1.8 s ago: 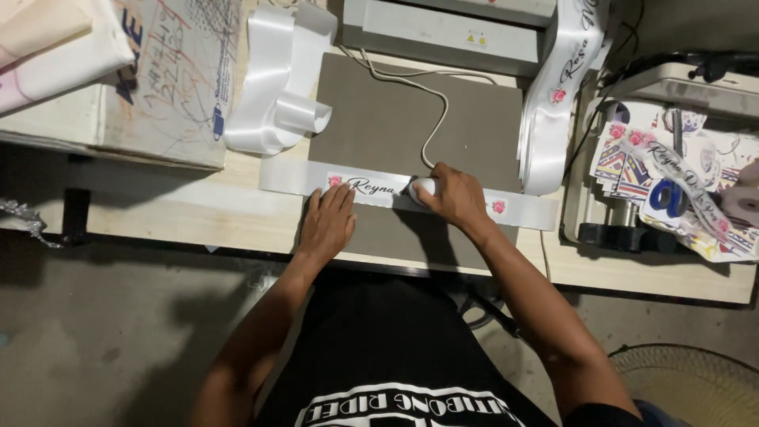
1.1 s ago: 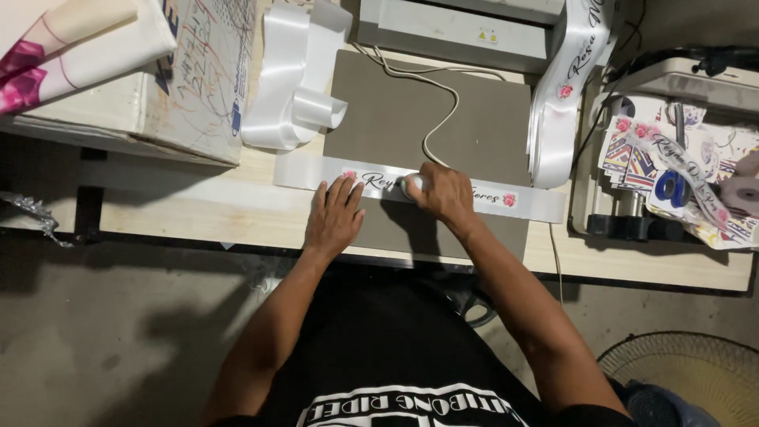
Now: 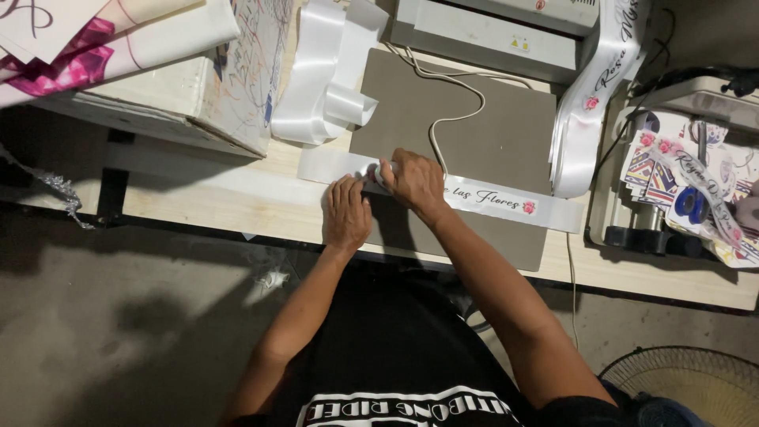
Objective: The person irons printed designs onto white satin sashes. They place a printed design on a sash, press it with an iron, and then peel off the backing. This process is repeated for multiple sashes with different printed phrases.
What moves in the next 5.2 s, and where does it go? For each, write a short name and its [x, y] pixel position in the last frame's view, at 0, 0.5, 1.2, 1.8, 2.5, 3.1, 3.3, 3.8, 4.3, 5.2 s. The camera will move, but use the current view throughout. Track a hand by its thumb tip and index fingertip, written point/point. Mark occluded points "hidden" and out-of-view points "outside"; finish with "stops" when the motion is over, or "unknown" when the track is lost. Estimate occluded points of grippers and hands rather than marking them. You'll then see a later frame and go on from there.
small corded mini iron: [384, 174] [374, 174] [417, 180] [377, 180] [471, 191] [504, 197] [518, 201] [526, 206] [493, 201] [528, 208]
left hand: [368, 201]/[361, 180] [361, 202]/[356, 186] [365, 200]/[360, 186] [359, 201]/[353, 186] [364, 199]/[360, 188] [366, 200]/[360, 187] [367, 199]/[361, 188] [370, 200]/[364, 189] [391, 218]/[388, 208] [407, 220]/[406, 208]
right hand: [382, 162]/[398, 166] [370, 161]/[387, 165] [415, 167]/[428, 173] [376, 168]/[391, 172] [476, 178]/[483, 181] [510, 184]/[516, 188] [525, 189]/[529, 190] [533, 198]/[538, 200] [493, 190]/[498, 194] [534, 198]/[538, 202]

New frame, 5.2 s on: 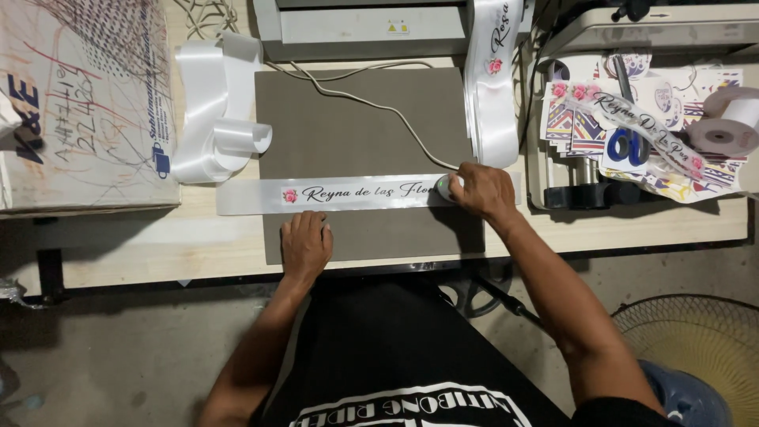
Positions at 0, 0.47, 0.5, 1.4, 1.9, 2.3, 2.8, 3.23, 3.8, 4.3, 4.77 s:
small corded mini iron: [449, 187] [436, 186] [431, 186] [437, 188] [397, 187] [352, 189] [316, 191] [302, 189] [294, 192] [285, 193] [279, 192]
left hand: [327, 227]/[323, 217] [326, 228]/[321, 216] [325, 228]/[320, 216] [316, 227]/[311, 216] [310, 225]/[304, 214] [306, 226]/[300, 215] [301, 229]/[294, 218] [299, 230]/[291, 216] [297, 230]/[291, 221] [293, 230]/[289, 228] [290, 233]/[287, 229]
right hand: [451, 176]/[461, 178] [436, 175]/[446, 177] [431, 175]/[442, 178] [436, 178]/[446, 178] [397, 175]/[408, 175] [346, 180]/[364, 184] [311, 180]/[330, 183] [294, 178]/[314, 179] [288, 179]/[306, 177] [277, 182]/[297, 181] [270, 178]/[292, 181]

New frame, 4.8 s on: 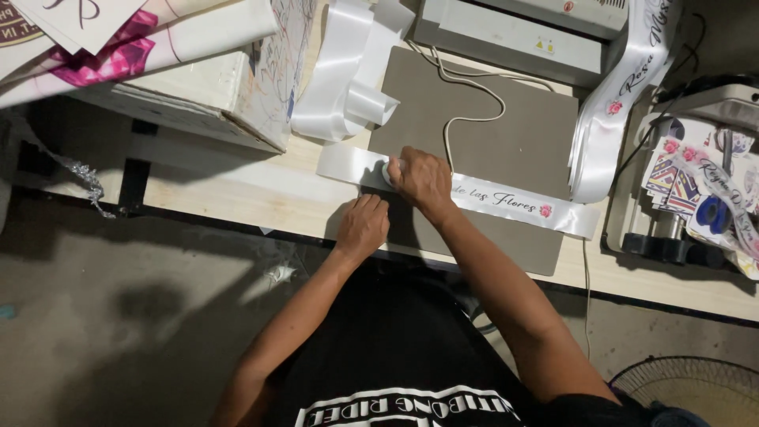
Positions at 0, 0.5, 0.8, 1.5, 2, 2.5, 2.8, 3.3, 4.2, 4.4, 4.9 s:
small corded mini iron: [394, 173] [426, 181] [473, 189] [525, 202] [541, 212] [543, 211] [504, 205] [544, 211] [423, 183] [411, 183] [395, 179]
left hand: [386, 215]/[385, 211] [388, 212]/[388, 207] [388, 213]/[388, 207] [394, 209]/[393, 204] [401, 207]/[399, 205] [401, 207]/[398, 207] [399, 206]/[397, 207] [392, 205]/[391, 204] [385, 213]/[385, 198] [381, 213]/[381, 191] [380, 213]/[378, 199]
right hand: [392, 157]/[408, 166] [425, 170]/[437, 175] [478, 174]/[487, 180] [536, 189]/[542, 195] [551, 201]/[555, 204] [547, 204]/[551, 205] [506, 197]/[514, 200] [545, 203]/[551, 207] [420, 172]/[434, 178] [409, 171]/[424, 176] [398, 167]/[414, 171]

